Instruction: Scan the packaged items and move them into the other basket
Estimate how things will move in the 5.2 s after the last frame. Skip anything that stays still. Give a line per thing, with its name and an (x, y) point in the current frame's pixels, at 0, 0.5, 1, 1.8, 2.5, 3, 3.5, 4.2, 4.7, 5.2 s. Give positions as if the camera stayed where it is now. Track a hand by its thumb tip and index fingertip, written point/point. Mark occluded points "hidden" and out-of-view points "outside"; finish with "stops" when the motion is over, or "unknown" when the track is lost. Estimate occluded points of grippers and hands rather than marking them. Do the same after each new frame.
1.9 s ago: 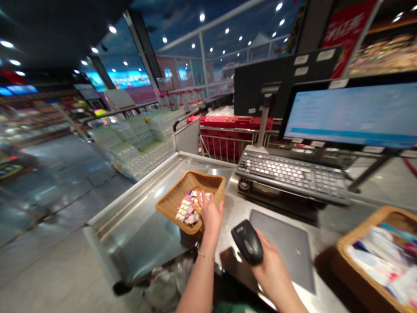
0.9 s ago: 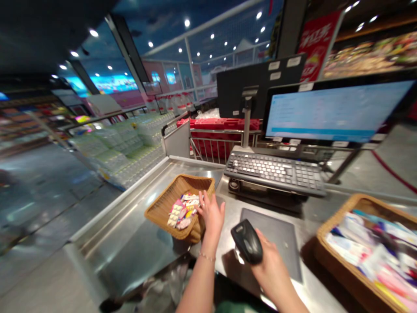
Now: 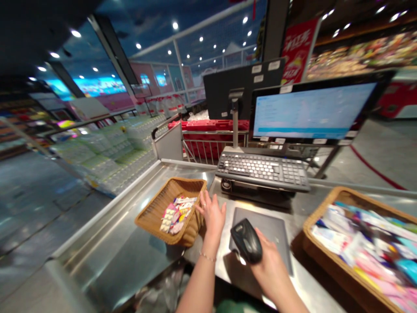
black handheld barcode scanner: (246, 241) (252, 243) (262, 244) (278, 246) (291, 251) (302, 257) (312, 261) hidden hidden outside
left hand: (222, 203)/(216, 196) (227, 204)/(221, 196) (237, 204)/(232, 195) (253, 205)/(248, 196) (270, 210)/(265, 199) (284, 214)/(279, 202) (297, 219)/(293, 205) (321, 233)/(318, 218) (347, 250)/(343, 235) (362, 260)/(350, 245)

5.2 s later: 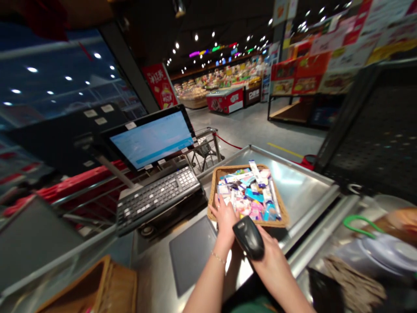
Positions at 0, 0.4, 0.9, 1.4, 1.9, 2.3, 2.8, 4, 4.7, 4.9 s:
black handheld barcode scanner: (248, 238) (250, 237) (248, 239) (242, 242) (236, 245) (233, 248) (225, 250) (216, 252) (212, 255) (210, 258)
slim white packet with blue ends: hidden hidden (234, 195) (230, 197) (221, 203) (217, 205) (206, 211) (192, 219) (184, 224) (181, 225)
left hand: (236, 210)/(231, 205) (233, 205)/(230, 199) (231, 203)/(230, 198) (224, 205)/(222, 201) (215, 212)/(213, 208) (211, 216)/(209, 213) (200, 224)/(199, 221) (185, 235)/(185, 231) (178, 241)/(177, 237) (175, 244)/(175, 240)
right hand: (251, 247)/(245, 225) (253, 245)/(248, 225) (251, 248)/(245, 227) (251, 258)/(240, 231) (246, 261)/(233, 237) (242, 262)/(229, 240) (232, 261)/(221, 242) (222, 262)/(209, 248) (219, 266)/(206, 254) (218, 270)/(204, 258)

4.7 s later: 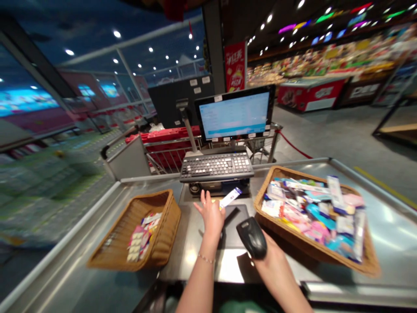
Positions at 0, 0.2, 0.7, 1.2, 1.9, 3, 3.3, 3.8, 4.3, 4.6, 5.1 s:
black handheld barcode scanner: (251, 237) (250, 238) (245, 239) (242, 238) (236, 236) (218, 236) (213, 237) (204, 240) (196, 243) stops
slim white packet with blue ends: (229, 198) (227, 198) (222, 198) (218, 199) (213, 197) (195, 199) (190, 202) (182, 205) (173, 211) (169, 212) (149, 220)
left hand: (221, 208)/(221, 205) (219, 209)/(218, 206) (212, 209)/(213, 205) (209, 209)/(210, 204) (204, 208)/(204, 203) (187, 212)/(187, 207) (182, 214)/(181, 210) (174, 218)/(174, 213) (167, 225)/(166, 218) (161, 228)/(162, 223) (157, 229)/(154, 223)
right hand: (257, 250)/(246, 233) (255, 252)/(243, 234) (251, 252)/(241, 236) (246, 250)/(237, 235) (239, 246)/(229, 235) (220, 245)/(213, 234) (214, 247)/(207, 236) (203, 250)/(198, 238) (199, 252)/(191, 248) (196, 254)/(189, 251) (196, 254)/(189, 249)

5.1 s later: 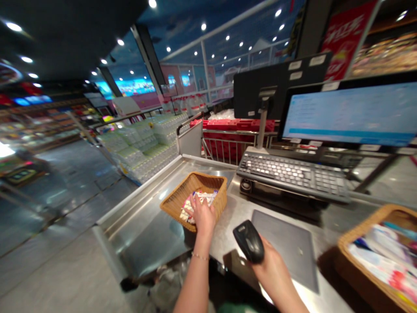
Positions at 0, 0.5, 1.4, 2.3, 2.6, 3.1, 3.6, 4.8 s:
black handheld barcode scanner: (249, 242) (251, 242) (266, 247) (287, 256) (295, 259) (316, 268) (335, 273) outside
left hand: (210, 206)/(208, 200) (214, 206)/(213, 201) (228, 207)/(227, 202) (246, 208)/(245, 204) (253, 209)/(252, 203) (268, 212)/(268, 206) (290, 218)/(289, 212) (353, 247)/(353, 241)
right hand: (250, 251)/(242, 243) (254, 252)/(244, 241) (263, 258)/(259, 246) (288, 270)/(281, 250) (300, 278)/(288, 254) (319, 285)/(306, 260) (339, 288)/(321, 262) outside/(389, 300)

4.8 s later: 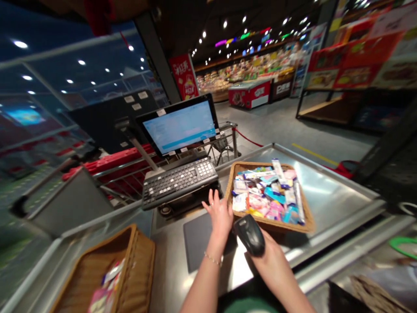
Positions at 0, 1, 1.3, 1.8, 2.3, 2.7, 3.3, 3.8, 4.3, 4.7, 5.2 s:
black handheld barcode scanner: (250, 235) (273, 235) (278, 235) (275, 235) (274, 237) (271, 238) (257, 244) (247, 252) (238, 257) (231, 259) (218, 262)
pink snack packet: hidden hidden hidden hidden (264, 199) (266, 196) (240, 209) (226, 222) (217, 228) (212, 230) (198, 236)
left hand: (228, 206)/(228, 201) (267, 208)/(266, 204) (268, 208)/(268, 206) (263, 207)/(265, 205) (264, 203)/(268, 204) (254, 189)/(258, 190) (228, 203)/(234, 202) (215, 217)/(221, 216) (205, 223)/(212, 222) (200, 225)/(205, 224) (187, 233)/(192, 231)
right hand: (252, 248)/(245, 224) (273, 242)/(269, 225) (279, 243)/(272, 225) (279, 245)/(270, 225) (277, 247)/(270, 226) (274, 249)/(266, 226) (264, 260)/(252, 231) (253, 265)/(240, 239) (245, 273)/(231, 248) (238, 274)/(222, 251) (224, 276)/(210, 255)

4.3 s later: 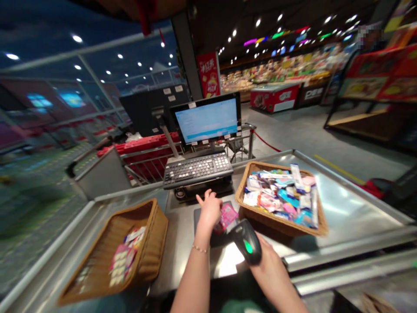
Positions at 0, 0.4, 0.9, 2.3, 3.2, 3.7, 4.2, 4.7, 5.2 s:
black handheld barcode scanner: (246, 241) (239, 241) (227, 242) (196, 245) (182, 248) (176, 248) (172, 252) stops
pink snack packet: (227, 216) (222, 216) (210, 219) (179, 228) (163, 232) (157, 234) (148, 236) hidden hidden
left hand: (217, 209)/(223, 210) (212, 210)/(217, 210) (200, 213)/(205, 213) (170, 225)/(174, 226) (152, 229)/(159, 229) (146, 230)/(152, 230) (134, 238)/(141, 232) (131, 235)/(126, 230) (139, 232)/(135, 227)
right hand: (252, 255)/(241, 233) (245, 255)/(232, 233) (231, 254)/(220, 235) (197, 255)/(190, 242) (182, 256)/(177, 247) (178, 258)/(171, 253) (171, 264)/(167, 259) stops

